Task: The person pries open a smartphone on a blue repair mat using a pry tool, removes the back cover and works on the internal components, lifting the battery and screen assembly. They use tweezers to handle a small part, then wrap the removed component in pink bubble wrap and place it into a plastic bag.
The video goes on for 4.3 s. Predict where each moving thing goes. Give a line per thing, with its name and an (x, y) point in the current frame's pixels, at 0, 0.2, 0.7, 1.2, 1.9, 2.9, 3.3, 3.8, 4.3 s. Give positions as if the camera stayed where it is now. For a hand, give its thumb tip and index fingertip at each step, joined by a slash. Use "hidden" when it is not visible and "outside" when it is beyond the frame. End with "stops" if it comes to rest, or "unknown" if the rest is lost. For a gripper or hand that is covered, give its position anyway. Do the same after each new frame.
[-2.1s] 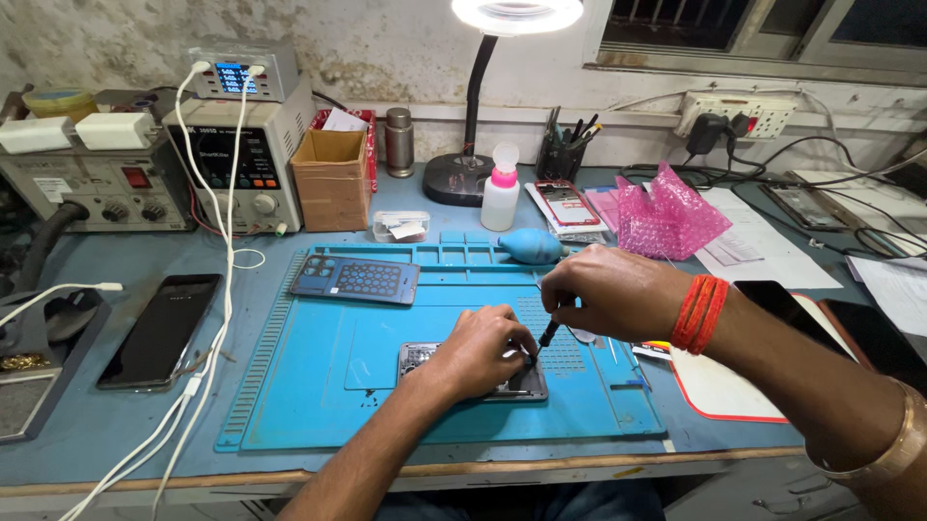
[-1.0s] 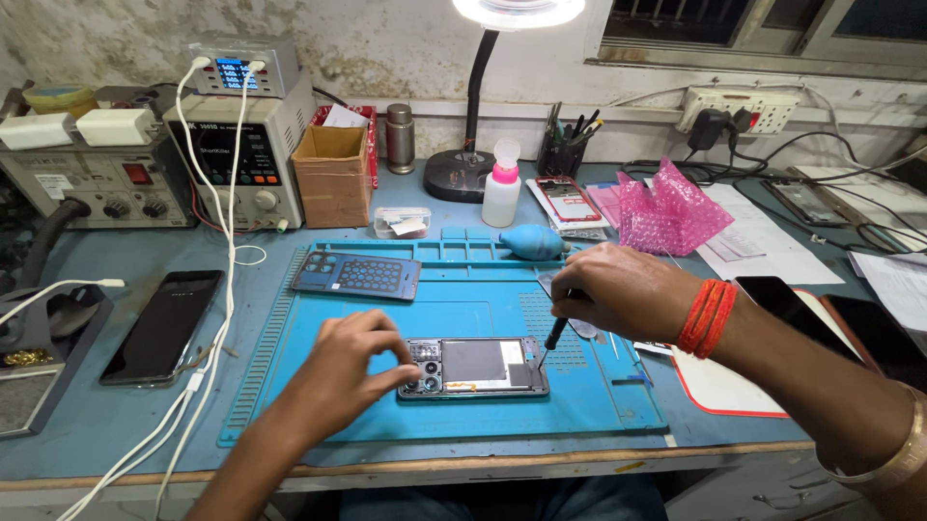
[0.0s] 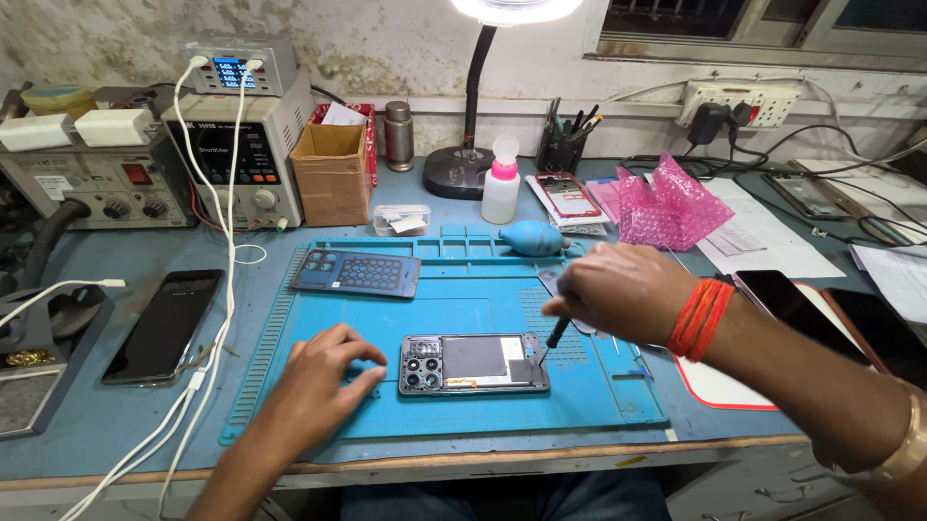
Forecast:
black precision screwdriver: (559, 329) (558, 324) (558, 335) (559, 333) (558, 327) (601, 290) (603, 289) (616, 285) (608, 283)
left hand: (381, 376)/(381, 366) (441, 381)/(442, 358) (533, 371)/(537, 360) (522, 360)/(534, 353) (529, 367)/(534, 357) (532, 365)/(530, 368) (536, 372)/(530, 365) (536, 376)/(525, 370) (539, 369)/(532, 355)
right hand: (564, 314)/(596, 312) (555, 334)/(546, 292) (561, 332)/(566, 307) (565, 318)/(591, 325) (575, 320)/(564, 314) (620, 291)/(615, 284) (626, 289)/(621, 286) (644, 289)/(638, 282) (631, 286)/(626, 280)

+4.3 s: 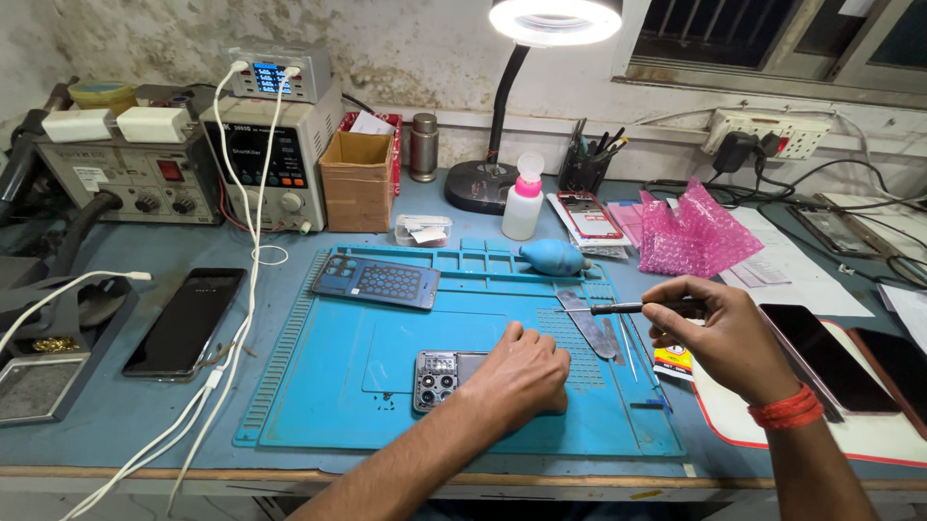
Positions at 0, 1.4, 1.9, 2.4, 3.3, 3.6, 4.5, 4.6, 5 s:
black precision screwdriver: (626, 308) (586, 329) (566, 324) (561, 320) stops
left hand: (550, 391)/(544, 376) (540, 391)/(543, 386) (527, 359)/(534, 349) (526, 357)/(536, 347) (531, 354)/(545, 343) stops
right hand: (651, 313)/(645, 306) (592, 324)/(605, 314) (571, 311)/(581, 306) (551, 301)/(572, 298) (553, 308)/(562, 302) (556, 317)/(542, 306) (559, 315)/(558, 310) (560, 320)/(549, 296) (562, 317)/(545, 311)

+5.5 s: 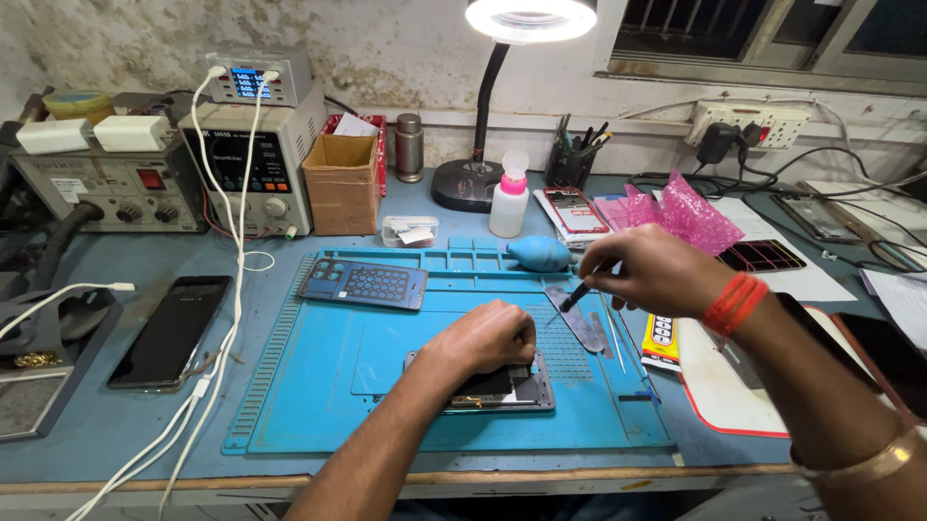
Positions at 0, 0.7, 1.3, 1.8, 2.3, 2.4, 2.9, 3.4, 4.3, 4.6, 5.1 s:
black precision screwdriver: (578, 292) (550, 346) (550, 346) (550, 346) (550, 346) (550, 346) (550, 346) (550, 346) (577, 298) (565, 312) (558, 315)
left hand: (524, 352)/(522, 349) (462, 276)/(459, 271) (427, 252)/(428, 245) (410, 299)/(418, 284) (369, 395)/(382, 371) (371, 396)/(383, 374) (373, 388)/(379, 378) (400, 383)/(404, 362) (522, 361)/(535, 328) stops
right hand: (585, 287)/(586, 281) (431, 514)/(421, 490) outside (449, 485)/(438, 463) (543, 390)/(546, 387) (535, 382)/(540, 378) (380, 402)/(382, 393) (578, 360)/(580, 325) (579, 291)/(579, 254) (566, 300)/(563, 260) (556, 300)/(552, 269)

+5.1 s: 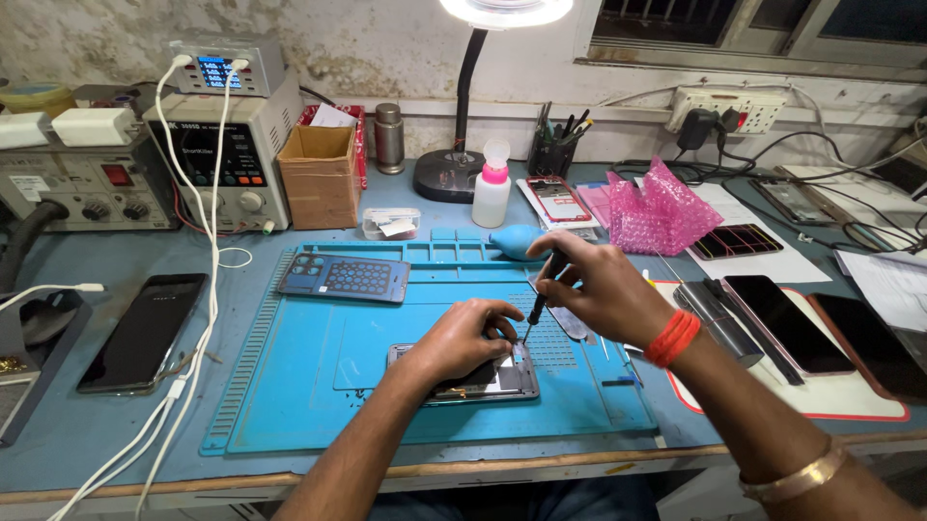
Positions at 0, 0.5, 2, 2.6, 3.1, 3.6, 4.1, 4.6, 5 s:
left hand: (509, 349)/(521, 318) (515, 252)/(515, 221) (528, 324)/(547, 296) (520, 347)/(533, 328) (521, 348)/(532, 329) (515, 349)/(526, 332) (515, 347)/(526, 332) stops
right hand: (540, 288)/(536, 257) (526, 277)/(545, 272) (538, 295)/(534, 287) (542, 309)/(524, 272) (540, 307)/(541, 277) (545, 295)/(559, 298) (549, 304)/(552, 304) (552, 305)/(548, 299) (553, 304)/(550, 294)

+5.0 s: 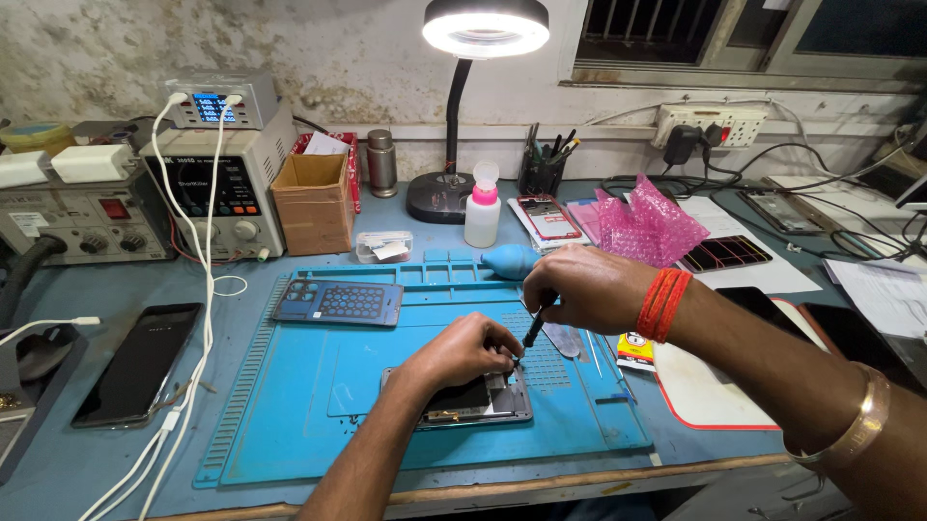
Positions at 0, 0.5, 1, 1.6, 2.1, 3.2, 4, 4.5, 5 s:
black precision screwdriver: (536, 326) (544, 299) (558, 342) (558, 355) (557, 349) (539, 342) stops
opened smartphone with exposed internals: (458, 398) (460, 395) (460, 395) (463, 389) (478, 381) (479, 379) (470, 385) stops
left hand: (511, 369)/(524, 356) (472, 359)/(468, 350) (372, 413)/(369, 402) (409, 438)/(402, 350) (428, 425)/(414, 342) (423, 425)/(399, 313) (414, 428)/(394, 315) (411, 429)/(397, 313) (411, 430)/(392, 319)
right hand: (545, 322)/(542, 312) (563, 296)/(562, 283) (572, 350)/(571, 336) (565, 368)/(561, 342) (570, 350)/(564, 331) (549, 377)/(546, 340) (555, 374)/(545, 348) (549, 378)/(541, 350) (550, 379)/(541, 350)

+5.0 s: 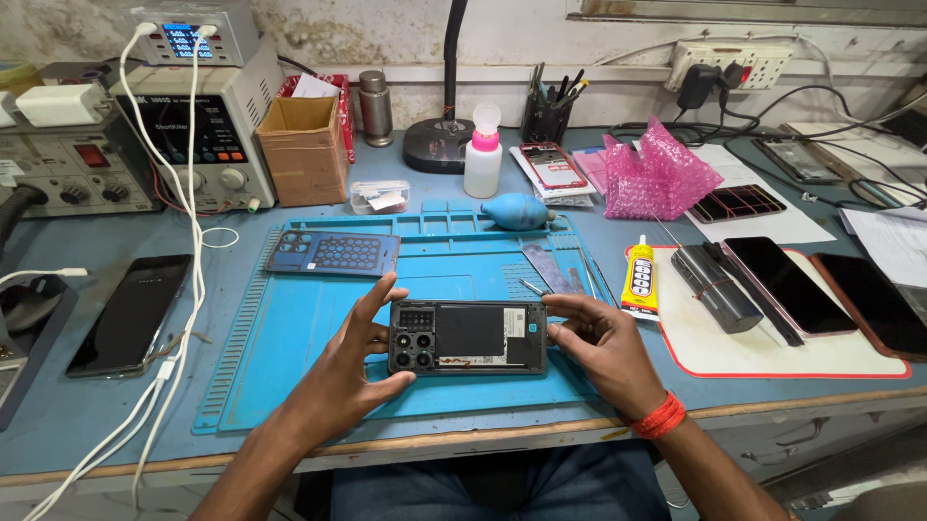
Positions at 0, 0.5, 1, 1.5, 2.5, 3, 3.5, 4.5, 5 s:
opened smartphone with exposed internals: (468, 337) (469, 337) (470, 337) (471, 341) (591, 394) (474, 330) (466, 328) (488, 331) (478, 341)
left hand: (412, 381)/(389, 270) (411, 383)/(391, 277) (413, 382)/(396, 275) (415, 384)/(406, 286) (543, 342)/(620, 347) (416, 309)/(485, 281) (418, 308)/(467, 292) (152, 334)/(144, 310) (137, 381)/(131, 375)
right hand: (551, 331)/(542, 302) (554, 330)/(545, 302) (555, 330)/(546, 302) (534, 344)/(538, 290) (774, 463)/(779, 454) (753, 484)/(746, 491) (488, 295)/(479, 276) (514, 374)/(486, 313) (511, 381)/(480, 325)

